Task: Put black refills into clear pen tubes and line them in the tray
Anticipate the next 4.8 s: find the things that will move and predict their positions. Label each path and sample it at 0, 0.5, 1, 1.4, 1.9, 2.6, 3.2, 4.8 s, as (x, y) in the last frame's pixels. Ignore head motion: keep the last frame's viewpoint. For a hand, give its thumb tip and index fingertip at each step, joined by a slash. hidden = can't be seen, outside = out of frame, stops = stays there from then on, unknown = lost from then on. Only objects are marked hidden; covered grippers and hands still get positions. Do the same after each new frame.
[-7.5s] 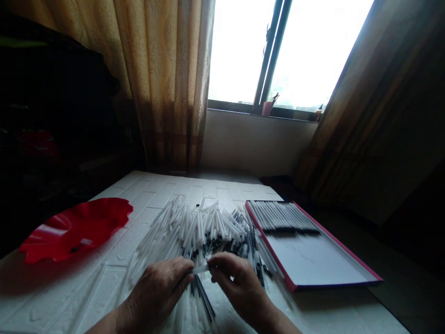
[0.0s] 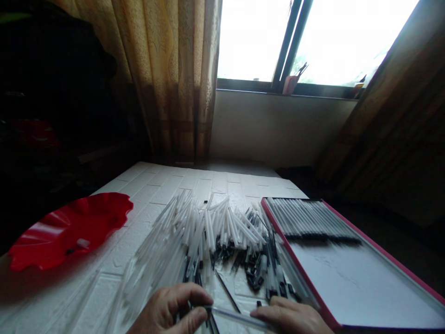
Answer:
clear pen tube: hidden (234, 318) (255, 275) (286, 257) (296, 240) (295, 245) (249, 275) (248, 303)

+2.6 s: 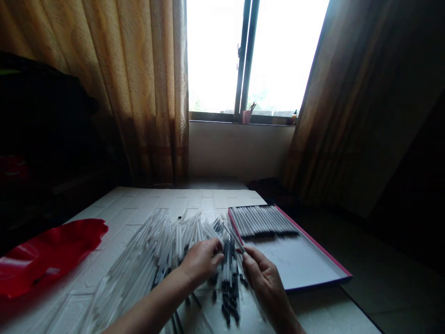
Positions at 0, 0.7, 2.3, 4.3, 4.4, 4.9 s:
clear pen tube: (236, 239) (205, 271) (206, 296) (238, 221) hidden hidden
right hand: (243, 252)/(233, 249) (214, 279)/(211, 297) (215, 303)/(210, 298) (246, 225)/(242, 225) (232, 238)/(228, 240) (230, 280)/(218, 284)

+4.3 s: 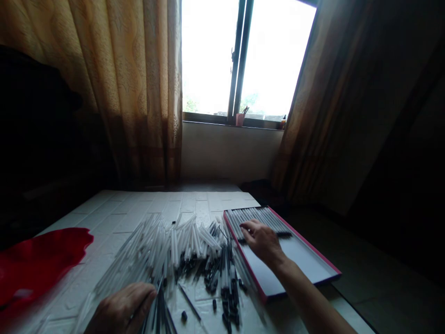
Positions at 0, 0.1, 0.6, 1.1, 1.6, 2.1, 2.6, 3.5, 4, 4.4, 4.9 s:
black pen refill: hidden hidden hidden hidden hidden (230, 265) (241, 263) (199, 311) hidden hidden hidden
left hand: (154, 301)/(157, 298) (153, 301)/(157, 299) (152, 302)/(155, 306) (153, 302)/(156, 308) (154, 300)/(155, 308) (180, 263)/(191, 261) (202, 259)/(208, 260) (181, 326)/(190, 323) (170, 326)/(181, 316) (172, 331)/(185, 316) (174, 333)/(188, 318)
right hand: (243, 229)/(239, 229) (230, 244)/(226, 246) (230, 288)/(218, 293) (218, 296)/(220, 301) (215, 296)/(219, 305) (242, 274)/(231, 265) (268, 263)/(264, 257) (221, 299)/(213, 297) (214, 311)/(208, 321) (194, 318)/(192, 314) (194, 320)/(190, 321)

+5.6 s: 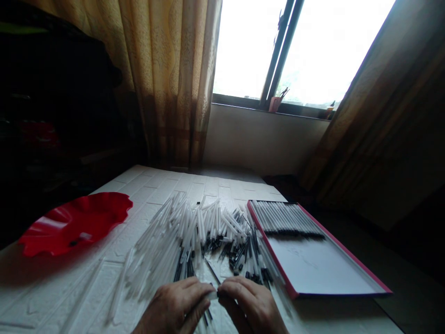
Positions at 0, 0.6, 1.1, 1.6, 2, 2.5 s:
clear pen tube: (211, 295) (213, 306) (213, 306) (214, 311) (216, 315) (222, 314)
left hand: (210, 301)/(217, 297) (207, 307)/(214, 310) (207, 310)/(214, 313) (207, 315)/(213, 314) (207, 318)/(212, 320) unknown
right hand: (222, 297)/(215, 298) (223, 297)/(227, 314) (225, 302)/(225, 309) (227, 308)/(228, 313) (227, 314)/(230, 319) (235, 309)/(237, 320)

